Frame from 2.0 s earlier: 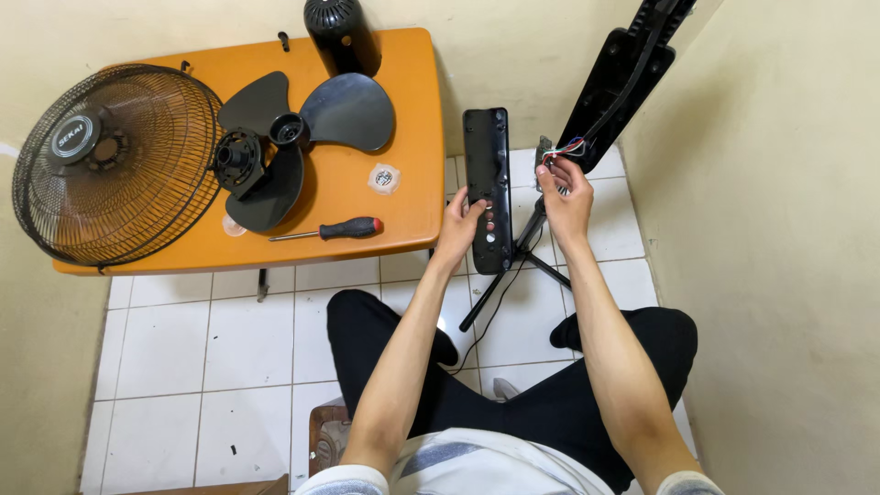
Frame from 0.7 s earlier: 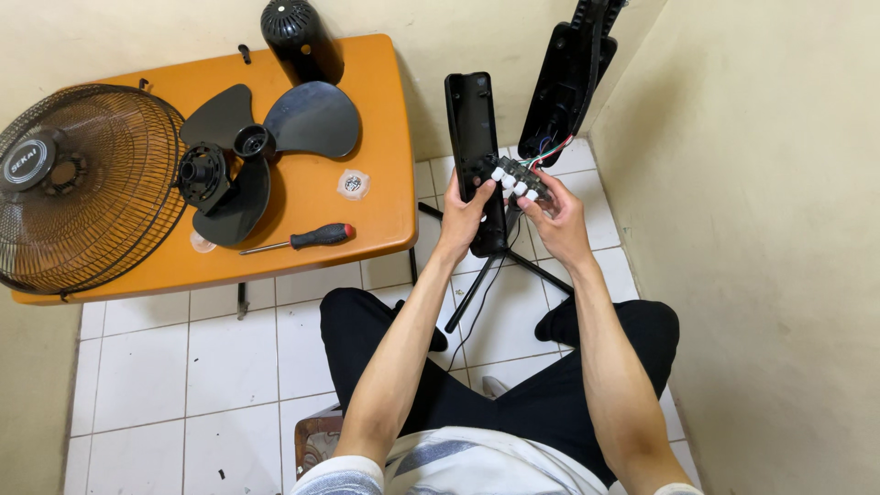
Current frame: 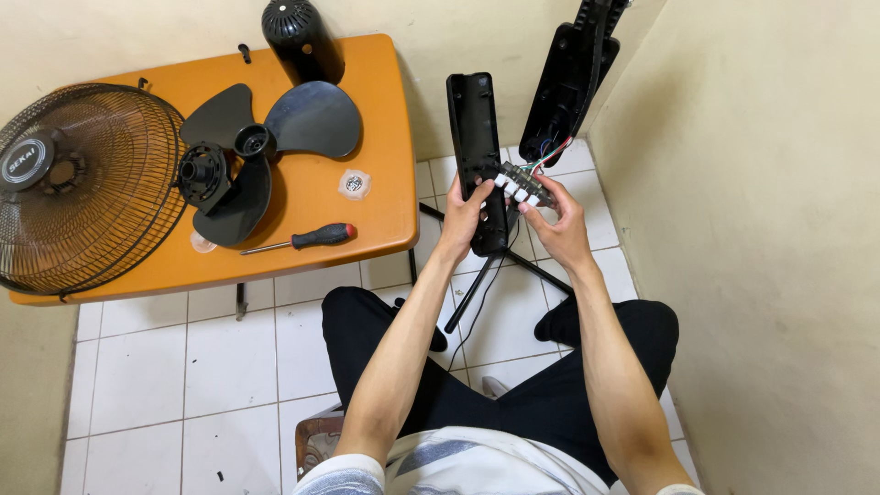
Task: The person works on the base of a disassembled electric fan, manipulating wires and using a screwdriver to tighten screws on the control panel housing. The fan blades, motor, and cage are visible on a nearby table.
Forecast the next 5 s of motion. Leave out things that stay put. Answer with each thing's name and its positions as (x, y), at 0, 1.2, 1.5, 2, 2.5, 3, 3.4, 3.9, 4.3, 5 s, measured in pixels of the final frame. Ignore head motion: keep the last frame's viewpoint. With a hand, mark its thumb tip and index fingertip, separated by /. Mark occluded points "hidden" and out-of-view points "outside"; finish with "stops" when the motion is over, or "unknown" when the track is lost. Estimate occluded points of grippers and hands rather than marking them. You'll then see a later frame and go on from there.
black control panel cover: (477, 162) (489, 164) (483, 160) (489, 159) (482, 157) (482, 159) (484, 158) (488, 157) (477, 157) (504, 165)
wired switch block with white buttons: (523, 186) (534, 189) (534, 190) (533, 192) (531, 192) (532, 191) (531, 190) (530, 187) (529, 184) (542, 181)
left hand: (491, 181)/(487, 175) (504, 188)/(499, 174) (502, 186)/(505, 170) (500, 177)/(501, 179) (486, 167)/(504, 168) (485, 168)/(504, 169) (485, 168)/(502, 169) (513, 179)/(506, 174) (507, 178)/(502, 169) (519, 189)/(518, 181)
right hand: (519, 207)/(531, 176) (520, 197)/(539, 175) (519, 201)/(539, 179) (511, 200)/(525, 167) (512, 198)/(526, 169) (515, 194)/(526, 168) (513, 195)/(529, 167) (520, 208)/(534, 160) (537, 206)/(556, 166) (549, 174)/(555, 151)

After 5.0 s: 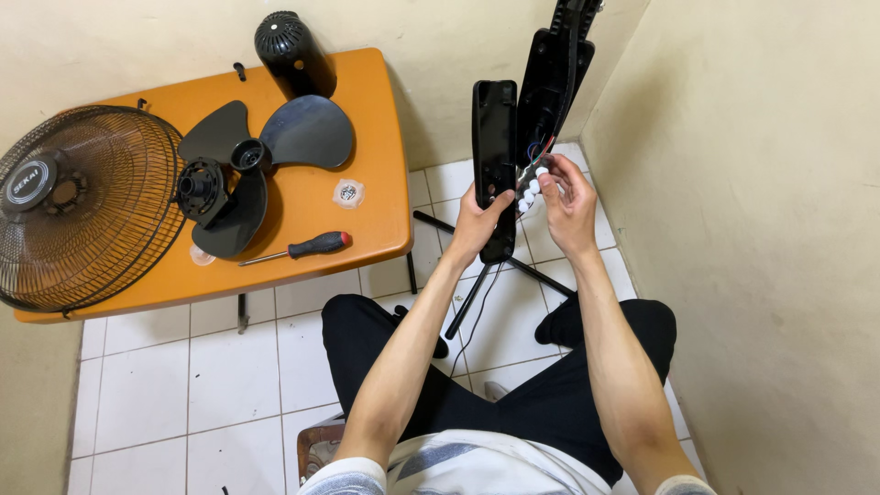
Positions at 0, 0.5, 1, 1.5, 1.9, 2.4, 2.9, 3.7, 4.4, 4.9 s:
black control panel cover: (495, 169) (492, 169) (496, 169) (480, 154) (482, 150) (477, 148) (515, 143) (522, 142) (510, 145) (498, 140)
wired switch block with white buttons: (533, 183) (534, 182) (532, 181) (504, 181) (506, 179) (509, 180) (518, 193) (522, 190) (515, 191) (505, 185)
left hand: (511, 192)/(510, 184) (506, 189)/(511, 184) (476, 170)/(510, 183) (469, 176)/(488, 159) (483, 175)/(475, 146) (498, 179)/(478, 150) (507, 175)/(508, 155) (516, 170)/(512, 153) (502, 181)/(506, 165) (498, 186)/(510, 179)
right hand: (540, 176)/(544, 154) (527, 204)/(543, 156) (522, 206)/(535, 164) (503, 191)/(512, 166) (501, 191)/(508, 166) (497, 197)/(505, 170) (528, 172)/(518, 167) (534, 167)/(520, 169) (535, 187)/(526, 177) (521, 203)/(525, 179)

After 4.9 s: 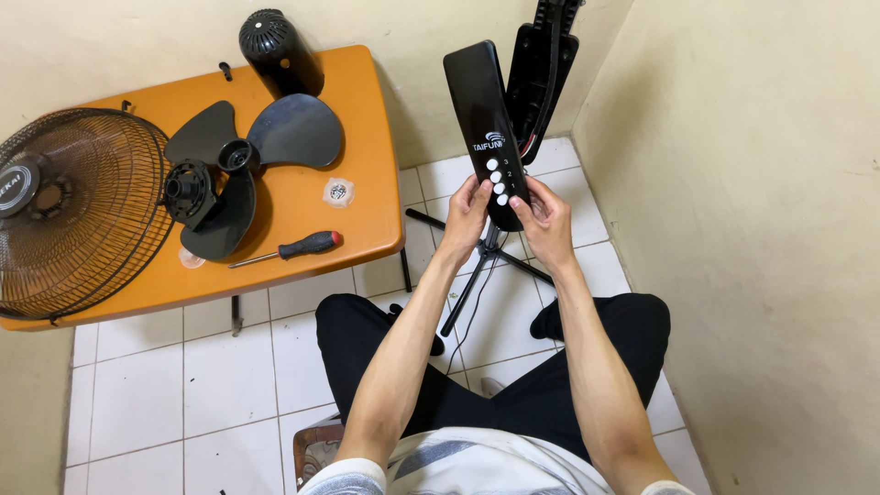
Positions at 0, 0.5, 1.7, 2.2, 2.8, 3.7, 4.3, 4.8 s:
black control panel cover: (488, 136) (469, 169) (469, 174) (471, 174) (477, 183) (481, 170) (484, 172) (497, 178)
wired switch block with white buttons: (496, 182) (502, 182) (500, 180) (502, 182) (509, 191) (504, 176) (511, 179) (517, 181)
left hand: (489, 182)/(501, 176) (434, 181)/(455, 169) (451, 183)/(451, 184) (450, 185)/(451, 179) (447, 182)/(454, 181) (467, 191)/(445, 158) (445, 214)/(422, 181) (332, 271)/(310, 242)
right hand: (512, 199)/(515, 176) (514, 213)/(507, 193) (521, 177)/(525, 173) (524, 179)/(526, 175) (543, 187)/(522, 171) (533, 190)/(536, 166) (461, 201)/(457, 182) (347, 251)/(340, 231)

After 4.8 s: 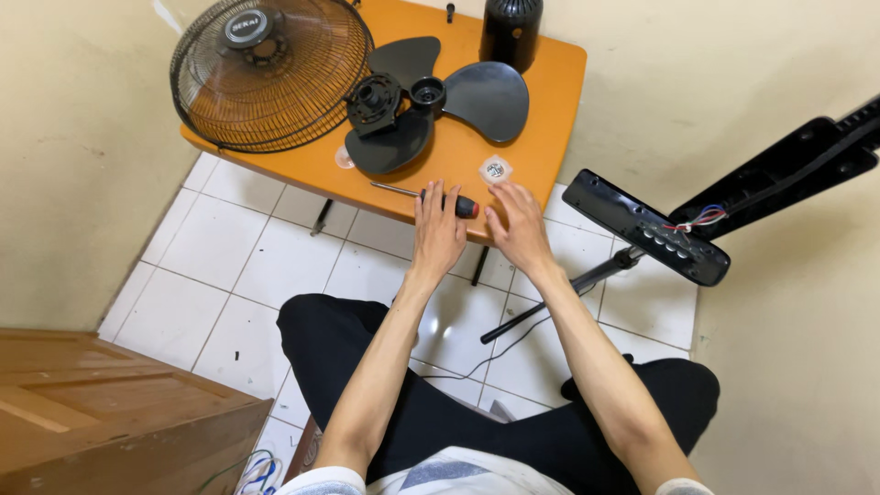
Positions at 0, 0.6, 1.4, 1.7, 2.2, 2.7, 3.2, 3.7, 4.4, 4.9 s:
black and red screwdriver: (440, 201) (441, 201) (532, 195) (542, 204) (564, 197) (568, 202) (521, 184) stops
left hand: (457, 222)/(454, 187) (440, 211)/(442, 192) (528, 210)/(524, 182) (539, 215)/(537, 196) (553, 216)/(550, 182) (490, 191)/(486, 167) (486, 191)/(480, 162) (495, 158)/(495, 151) (496, 163)/(496, 161) (484, 158)/(493, 147)
right hand: (489, 212)/(494, 191) (466, 215)/(472, 193) (568, 186)/(572, 170) (576, 183)/(573, 174) (560, 192)/(572, 172) (552, 187)/(562, 175) (510, 162)/(525, 154) (524, 163)/(537, 155) stops

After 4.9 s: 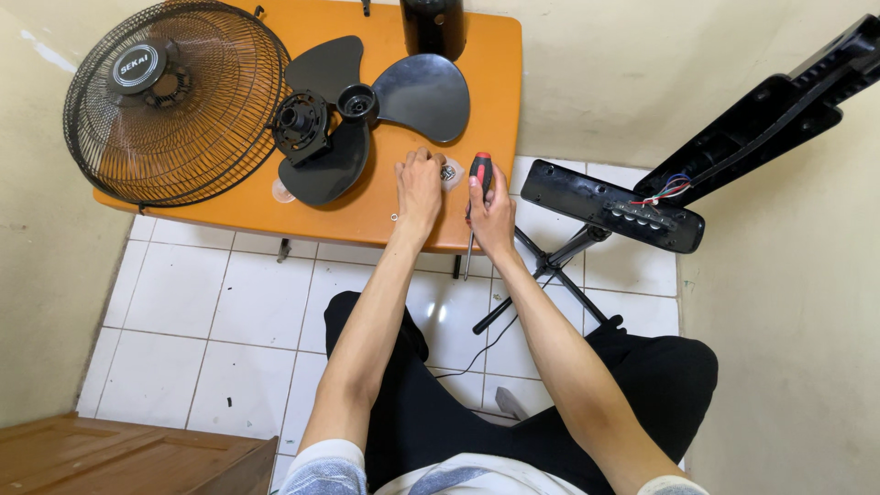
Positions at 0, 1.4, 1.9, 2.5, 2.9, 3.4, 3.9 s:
black and red screwdriver: (477, 201) (476, 202) (476, 201) (506, 226) (600, 230) (571, 240) (487, 207)
small metal screw: hidden hidden hidden (468, 193) (499, 220) hidden hidden
left hand: (433, 173)/(441, 161) (440, 180)/(440, 177) (445, 171)/(441, 167) (467, 199)/(469, 193) (498, 225)/(498, 217) (460, 217)/(454, 221) (448, 191)/(443, 182)
right hand: (471, 180)/(485, 163) (470, 181)/(484, 162) (471, 182)/(488, 163) (508, 207)/(510, 193) (643, 225)/(629, 214) (584, 216)/(579, 208) (483, 179)/(482, 178)

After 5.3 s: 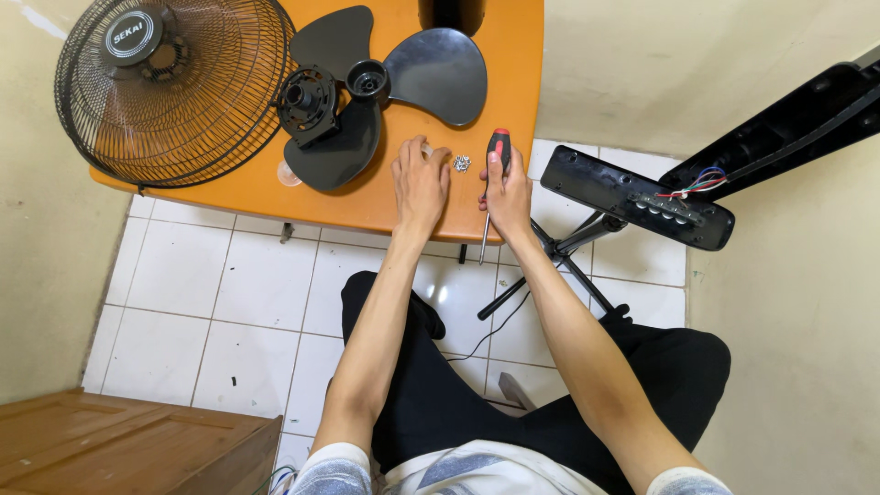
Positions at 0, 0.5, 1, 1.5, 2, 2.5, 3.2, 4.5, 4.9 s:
black and red screwdriver: (495, 179) (495, 179) (500, 188) (679, 220) (760, 259) (747, 275) (755, 281) (714, 252) (727, 241)
small metal screw: hidden hidden (463, 157) (544, 202) (585, 229) (585, 234) (590, 220) (582, 186) (614, 177)
left hand: (447, 168)/(445, 152) (458, 168)/(452, 160) (459, 162)/(463, 151) (537, 205)/(548, 202) (576, 225)/(584, 239) (581, 221)/(593, 230) (578, 216)/(595, 219) (588, 201)/(591, 178) (595, 202)/(608, 188)
right hand: (492, 154)/(494, 148) (491, 155)/(493, 149) (495, 161)/(495, 153) (736, 222)/(727, 192) (828, 289)/(850, 237) (798, 302)/(832, 256) (815, 320)/(849, 281) (773, 292)/(787, 259) (797, 286)/(785, 250)

